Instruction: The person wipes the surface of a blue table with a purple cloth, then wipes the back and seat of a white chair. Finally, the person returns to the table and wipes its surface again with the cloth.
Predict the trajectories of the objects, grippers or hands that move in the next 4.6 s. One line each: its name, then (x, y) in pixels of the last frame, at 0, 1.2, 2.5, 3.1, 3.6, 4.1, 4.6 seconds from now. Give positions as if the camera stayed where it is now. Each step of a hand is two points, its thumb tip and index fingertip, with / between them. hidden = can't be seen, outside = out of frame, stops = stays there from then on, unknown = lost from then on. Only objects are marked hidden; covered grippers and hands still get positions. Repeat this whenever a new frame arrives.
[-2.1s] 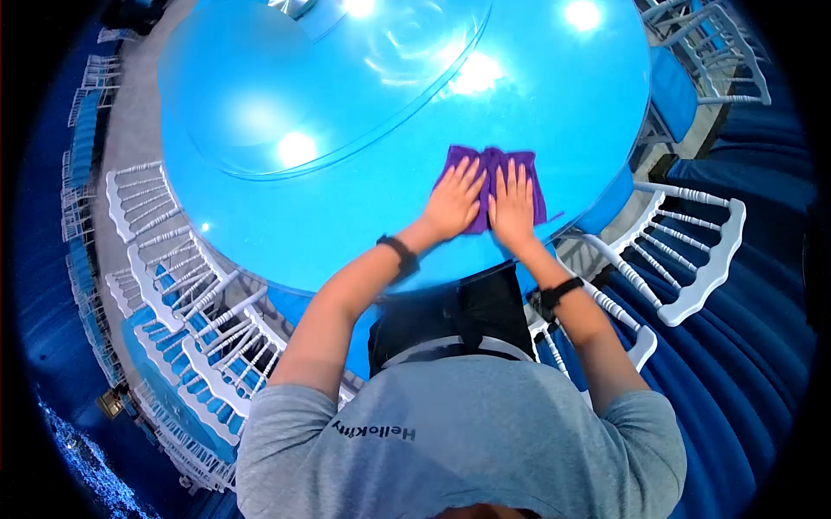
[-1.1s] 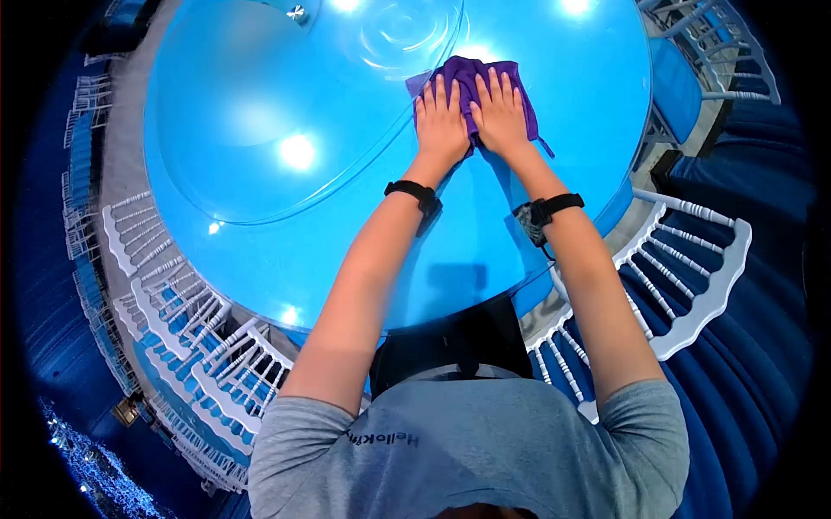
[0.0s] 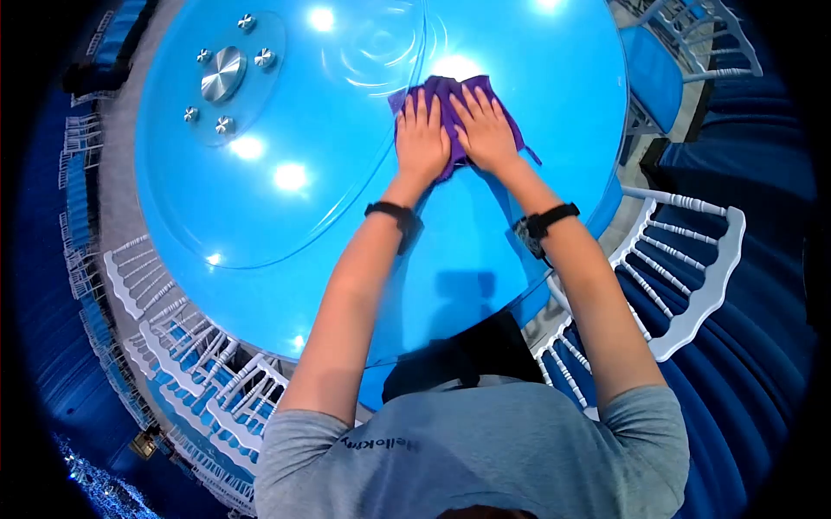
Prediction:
purple cloth: (453, 125) (451, 131) (485, 122) (519, 196) (570, 122) (529, 201) (378, 315)
left hand: (442, 127)/(435, 97) (441, 146)/(437, 115) (469, 125)/(481, 94) (508, 201)/(521, 175) (564, 119)/(570, 95) (518, 210)/(529, 177) (373, 331)/(362, 307)
right hand: (456, 127)/(454, 96) (454, 134)/(450, 105) (482, 129)/(494, 97) (515, 210)/(537, 180) (571, 125)/(586, 103) (525, 214)/(538, 186) (387, 326)/(375, 302)

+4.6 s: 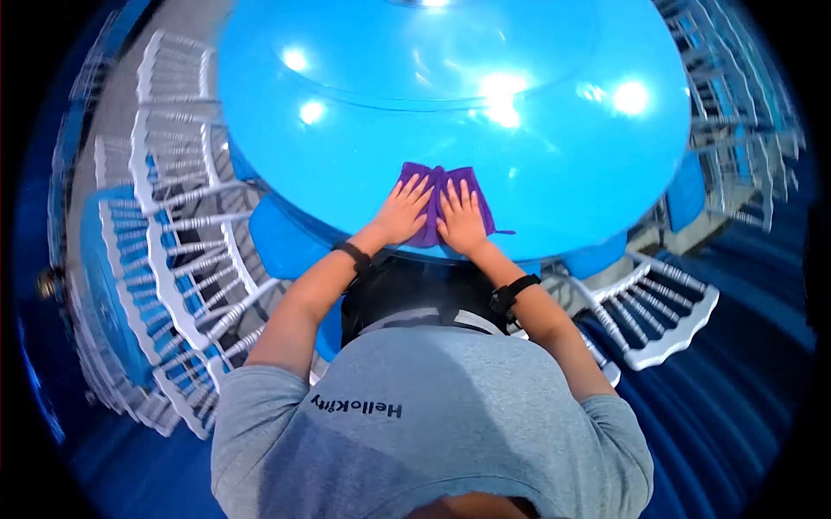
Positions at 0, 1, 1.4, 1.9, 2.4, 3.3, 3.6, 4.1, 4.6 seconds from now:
purple cloth: (439, 204) (292, 136) (310, 194) (293, 132) (396, 137) (424, 160) (434, 108) (465, 166) (488, 141)
left hand: (426, 216)/(431, 187) (292, 147)/(274, 131) (306, 204)/(290, 189) (285, 134)/(276, 119) (384, 145)/(381, 121) (416, 171)/(410, 142) (423, 108)/(424, 83) (449, 174)/(457, 148) (479, 144)/(484, 117)
right hand: (437, 221)/(441, 192) (294, 137)/(285, 119) (325, 207)/(310, 186) (299, 133)/(294, 112) (408, 145)/(411, 120) (429, 170)/(436, 142) (435, 110)/(440, 85) (461, 183)/(471, 152) (490, 152)/(495, 127)

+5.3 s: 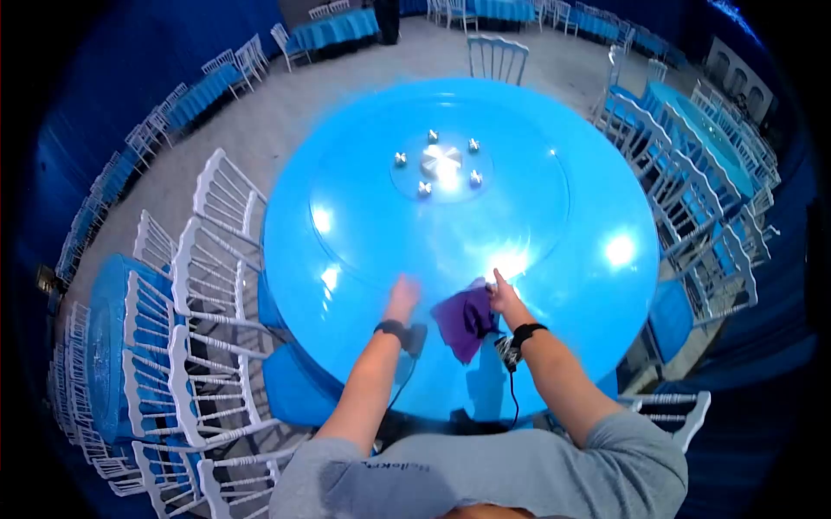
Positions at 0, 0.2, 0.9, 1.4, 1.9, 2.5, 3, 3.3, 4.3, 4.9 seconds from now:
purple cloth: (465, 320) (463, 314) (480, 322) (502, 321) (461, 389) (430, 371) (512, 325) (517, 311) (550, 284) (445, 326)
left hand: (409, 279)/(405, 273) (424, 287)/(427, 287) (426, 320)/(427, 318) (477, 313)/(482, 315) (460, 358)/(465, 344) (418, 360)/(415, 350) (404, 296)/(408, 303) (402, 300)/(408, 305) (417, 306)/(425, 312) (421, 308)/(428, 321)
right hand: (494, 267)/(481, 282) (495, 262)/(488, 268) (520, 303)/(513, 305) (534, 301)/(533, 302) (470, 398)/(466, 380) (454, 373)/(461, 362) (524, 313)/(535, 299) (509, 309)/(513, 296) (542, 278)/(543, 268) (460, 311)/(451, 308)

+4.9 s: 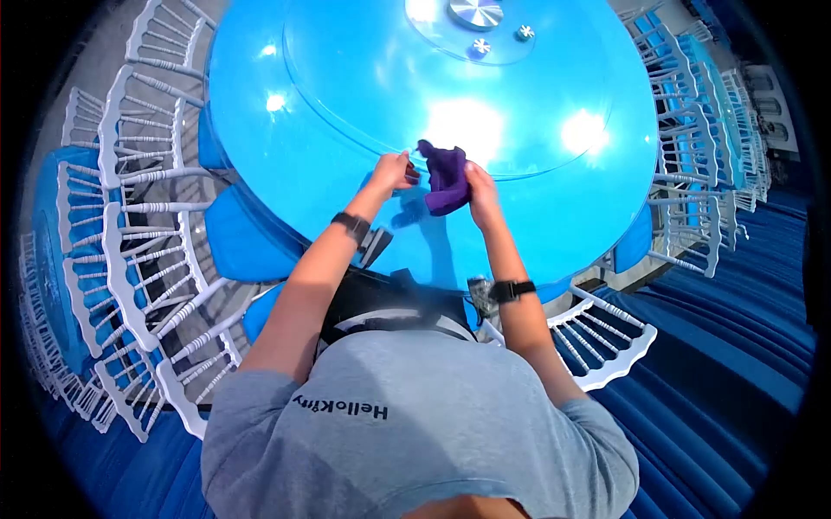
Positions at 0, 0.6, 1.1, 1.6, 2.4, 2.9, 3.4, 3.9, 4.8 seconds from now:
purple cloth: (444, 179) (414, 201) (381, 204) (396, 196) (415, 205) (407, 204) (382, 230) (387, 216) (420, 233)
left hand: (410, 150)/(414, 165) (381, 181)/(396, 159) (342, 175)/(357, 161) (402, 209)/(403, 169) (403, 195)/(391, 197) (330, 151)/(331, 153) (294, 168)/(290, 151) (377, 231)/(378, 199) (395, 257)/(414, 233)
right hand: (466, 165)/(453, 159) (471, 187)/(449, 173) (419, 221)/(423, 194) (392, 224)/(398, 201) (410, 226)/(414, 192) (471, 208)/(477, 189) (485, 231)/(477, 220) (403, 241)/(411, 210) (421, 245)/(433, 217)

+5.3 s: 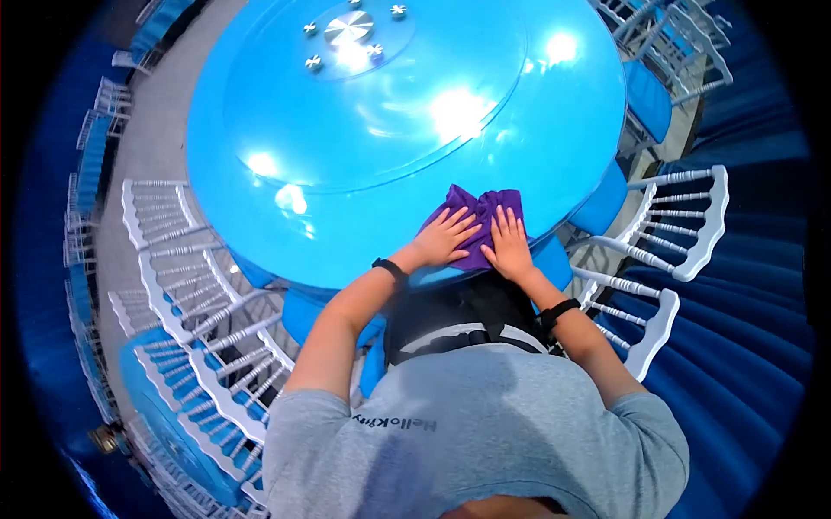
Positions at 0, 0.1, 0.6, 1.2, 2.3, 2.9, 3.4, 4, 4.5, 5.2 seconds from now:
purple cloth: (478, 227) (485, 200) (489, 146) (440, 246) (487, 109) (408, 155) (495, 104) (428, 134) (452, 111) (475, 124)
left hand: (467, 253)/(479, 225) (479, 227)/(486, 196) (490, 171)/(484, 142) (426, 275)/(424, 242) (343, 177)/(353, 184) (354, 177)/(361, 186) (353, 177)/(361, 187) (381, 170)/(389, 182) (374, 173)/(377, 182) (354, 182)/(357, 190)
right hand: (483, 246)/(493, 217) (489, 217)/(502, 189) (495, 156)/(501, 126) (467, 263)/(453, 238) (469, 113)/(464, 103) (382, 189)/(357, 174) (488, 102)/(483, 88) (422, 140)/(414, 127) (435, 116)/(431, 107) (454, 111)/(456, 104)

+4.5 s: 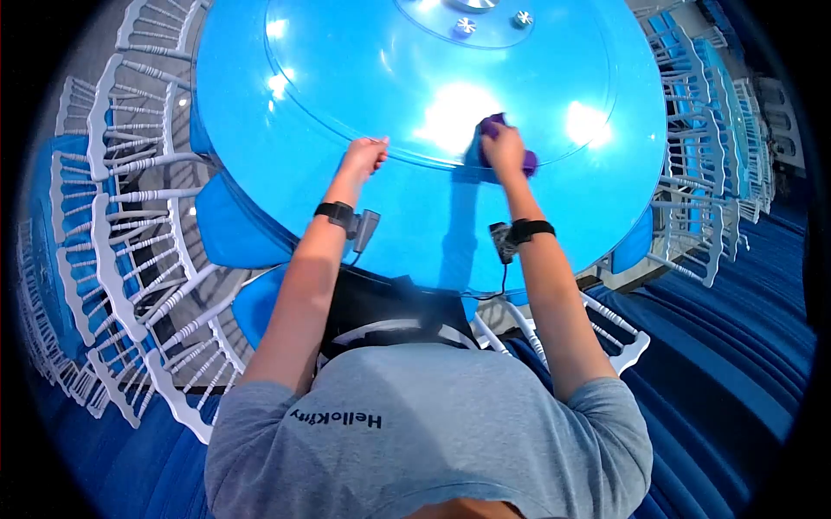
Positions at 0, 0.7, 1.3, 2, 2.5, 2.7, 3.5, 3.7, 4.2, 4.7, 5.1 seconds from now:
purple cloth: (501, 144) (506, 168) (428, 198) (348, 228) (328, 256) (353, 252) (347, 230) (340, 222) (299, 161) (305, 208) (249, 140)
round glass turntable: (474, 3) outside outside stops
left hand: (388, 136)/(384, 146) (363, 128)/(360, 137) (417, 185)/(417, 175) (341, 235)/(351, 213) (310, 265)/(307, 250) (309, 247)/(315, 234) (333, 238)/(332, 208) (323, 233)/(316, 204) (281, 170)/(267, 147) (291, 223)/(275, 198) (235, 145)/(220, 129)
right hand: (485, 136)/(487, 125) (502, 145)/(507, 138) (433, 193)/(432, 174) (383, 227)/(387, 194) (376, 255)/(379, 249) (387, 267)/(400, 259) (364, 246)/(371, 214) (350, 225)/(359, 194) (307, 150)/(303, 126) (313, 219)/(299, 200) (247, 140)/(238, 124)

